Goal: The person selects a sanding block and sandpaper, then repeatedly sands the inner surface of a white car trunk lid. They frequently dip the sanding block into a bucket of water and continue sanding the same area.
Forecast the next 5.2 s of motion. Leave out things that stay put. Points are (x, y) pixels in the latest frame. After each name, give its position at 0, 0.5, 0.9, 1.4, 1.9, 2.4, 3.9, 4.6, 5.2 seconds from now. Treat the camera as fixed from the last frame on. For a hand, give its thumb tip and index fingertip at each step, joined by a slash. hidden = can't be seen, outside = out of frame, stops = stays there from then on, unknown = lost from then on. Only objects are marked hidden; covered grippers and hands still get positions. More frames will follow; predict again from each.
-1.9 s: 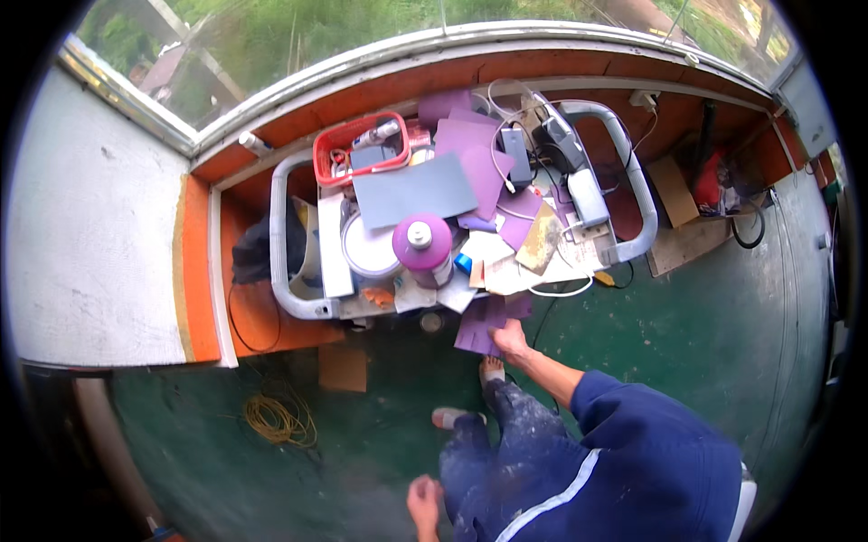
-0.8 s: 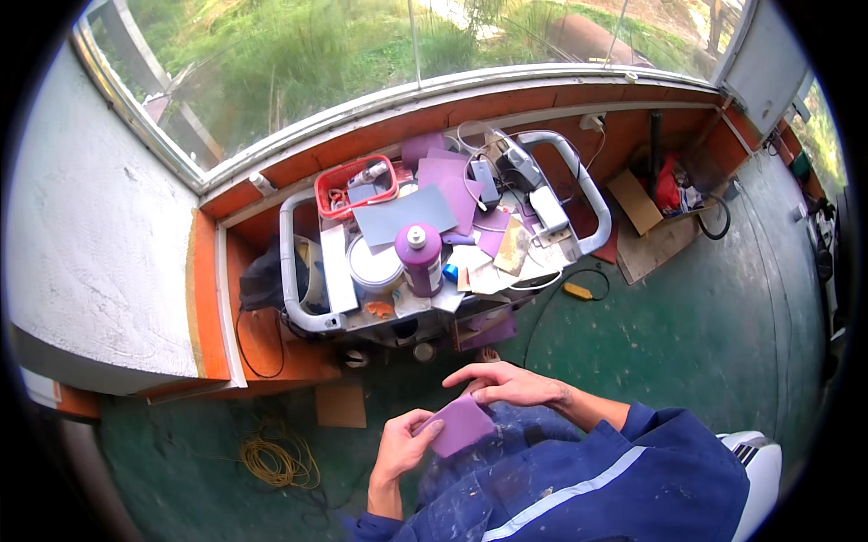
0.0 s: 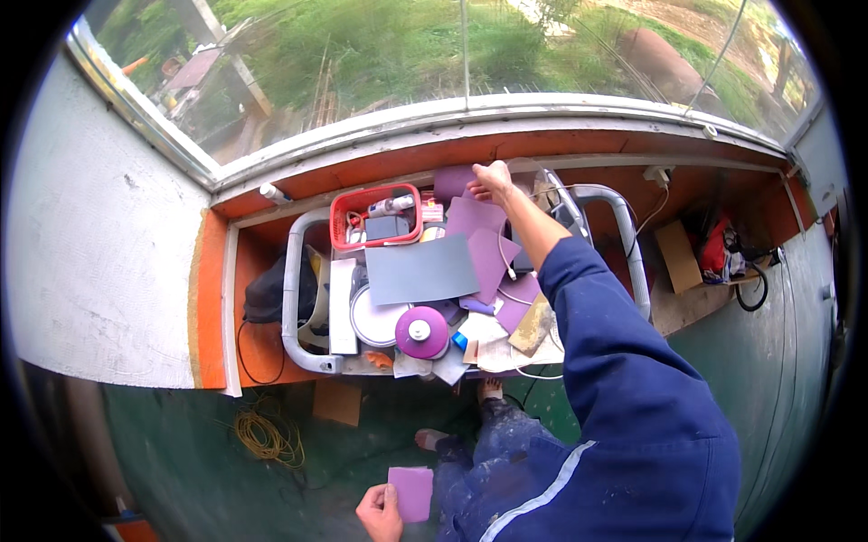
small folded purple sandpaper: (410, 493) (412, 491) (406, 482) (417, 505) (433, 511) (432, 510) (450, 519) (447, 541) outside
curled purple sandpaper piece: (454, 182) (440, 195) (464, 245) (519, 306) (519, 306) (519, 306) (519, 306) hidden hidden
grey sandpaper sheet: (420, 270) (420, 270) (420, 270) (420, 270) (426, 270) (460, 135) (471, 184) (471, 184) hidden
left hand: (388, 497)/(392, 496) (388, 500)/(383, 491) (384, 477)/(382, 468) (393, 508)/(390, 500) (409, 507)/(406, 502) (410, 505)/(408, 498) (426, 515)/(423, 507) (425, 535)/(423, 530) outside
right hand: (473, 166)/(473, 179) (476, 218)/(467, 207) (503, 273)/(491, 263) (490, 194)/(484, 183) (454, 254)/(449, 229) (500, 147)/(500, 153) (465, 301)/(462, 298) (501, 316)/(489, 299) (502, 368)/(510, 365)

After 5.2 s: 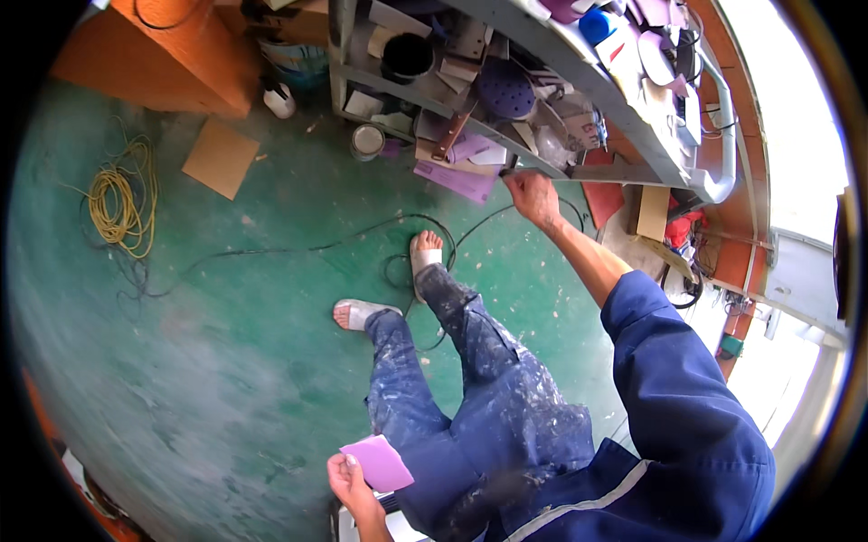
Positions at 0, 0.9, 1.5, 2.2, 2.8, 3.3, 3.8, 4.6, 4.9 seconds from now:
small folded purple sandpaper: (378, 463) (395, 449) hidden hidden hidden hidden (395, 432) (370, 409) (391, 401)
purple printed sandpaper sheet: hidden hidden hidden hidden (522, 37) (522, 37) (509, 92) (420, 290) (400, 321)
small purple sandpaper scrap: (393, 146) (393, 146) (381, 165) hidden hidden hidden hidden hidden hidden
left hand: (352, 459)/(353, 458) (370, 426)/(382, 440) (353, 415)/(362, 423) (368, 427)/(373, 437) (362, 400)/(374, 418) (371, 404)/(385, 420) (376, 413)/(389, 419) (369, 350)/(376, 341) (383, 351)/(386, 344)
right hand: (508, 183)/(514, 187) (466, 202)/(474, 201) (389, 172)/(392, 170) (459, 134)/(485, 114) (450, 162)/(460, 146) (469, 168)/(474, 161) (513, 104)/(507, 77) (484, 273)/(469, 264) (492, 250)/(497, 230)

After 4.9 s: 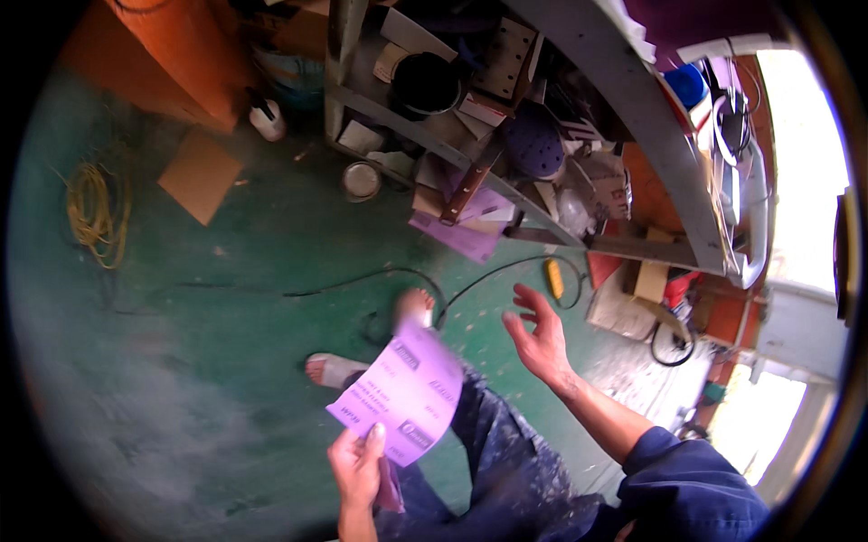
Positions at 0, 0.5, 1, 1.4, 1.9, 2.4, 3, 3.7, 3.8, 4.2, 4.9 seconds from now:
small folded purple sandpaper: (389, 486) (402, 471) (417, 460) (455, 438) (418, 461) (413, 476) (411, 488) (427, 467) (431, 462) (443, 446) outside
purple printed sandpaper sheet: (400, 394) (391, 409) (404, 362) (461, 296) (426, 375) (421, 388) (422, 382) (524, 186) hidden hidden hidden
purple printed sandpaper sheet: hidden hidden hidden hidden hidden (632, 132) (526, 177) (538, 363) (535, 369) (525, 354) hidden
left hand: (377, 429)/(380, 419) (387, 445)/(380, 434) (401, 416)/(402, 403) (456, 404)/(431, 354) (411, 426)/(406, 415) (405, 440)/(402, 423) (407, 438)/(403, 420) (534, 105)/(540, 106) (526, 77)/(520, 78) (502, 357)/(464, 321) unknown
right hand: (514, 313)/(519, 289) (484, 10)/(491, 6) (449, 403)/(423, 357) (505, 321)/(489, 293) (582, 52)/(606, 36) (632, 167)/(637, 152) (574, 236)/(563, 207) (571, 406)/(569, 399) (566, 415)/(563, 408) (543, 428)/(536, 417) unknown

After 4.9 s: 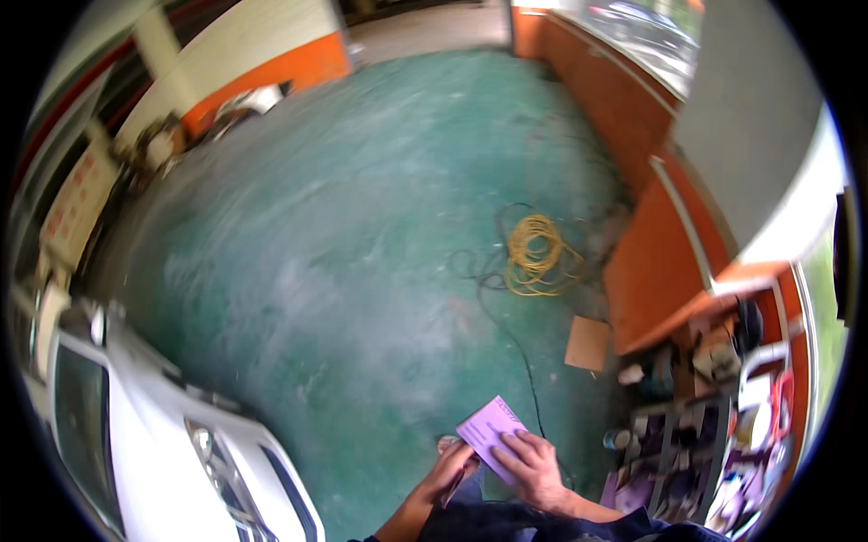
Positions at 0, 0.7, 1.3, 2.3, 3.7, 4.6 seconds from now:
small folded purple sandpaper: (452, 488) (285, 327) (201, 239) hidden (101, 261) hidden
purple printed sandpaper sheet: (495, 436) (288, 281) (203, 222) (154, 207) (102, 257) (83, 287)
left hand: (474, 432)/(487, 438) (280, 284)/(289, 289) (196, 223)/(205, 222) (151, 211)/(153, 213) (97, 265)/(100, 263) (82, 289)/(83, 293)
right hand: (515, 467)/(496, 447) (286, 259)/(291, 261) (200, 208)/(204, 214) (148, 206)/(150, 209) (103, 242)/(104, 245) (81, 287)/(80, 289)

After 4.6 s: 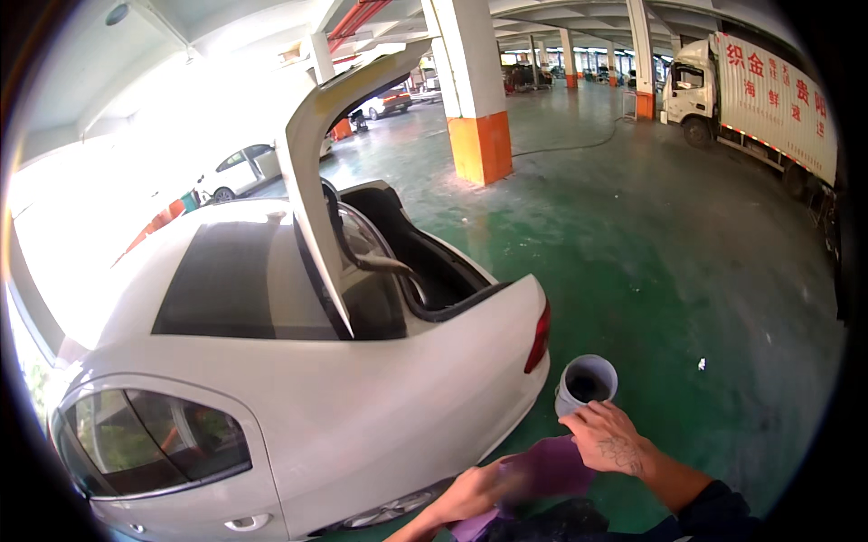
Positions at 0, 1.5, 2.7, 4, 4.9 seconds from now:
purple printed sandpaper sheet: (545, 470) (511, 297) (496, 314) stops
left hand: (513, 485)/(517, 459) (328, 77)/(310, 27) (309, 102)/(288, 83) (321, 95)/(301, 76) (325, 96)/(307, 75)
right hand: (573, 437)/(567, 427) (530, 290)/(541, 293) (523, 306)/(545, 309) (525, 304)/(544, 308) (535, 304)/(543, 310)

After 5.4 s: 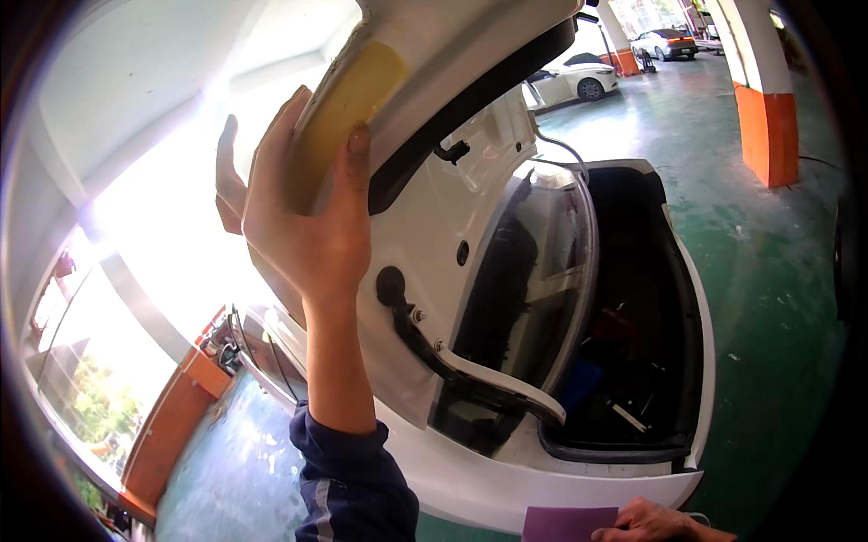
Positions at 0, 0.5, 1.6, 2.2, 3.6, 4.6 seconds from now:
purple printed sandpaper sheet: (570, 524) (566, 525) (560, 531) (553, 533) outside (604, 541)
left hand: (357, 135)/(302, 104) (360, 125)/(311, 93) (325, 187)/(276, 163) (322, 188)/(280, 163) (330, 220)/(226, 210) (395, 349)/(367, 321)

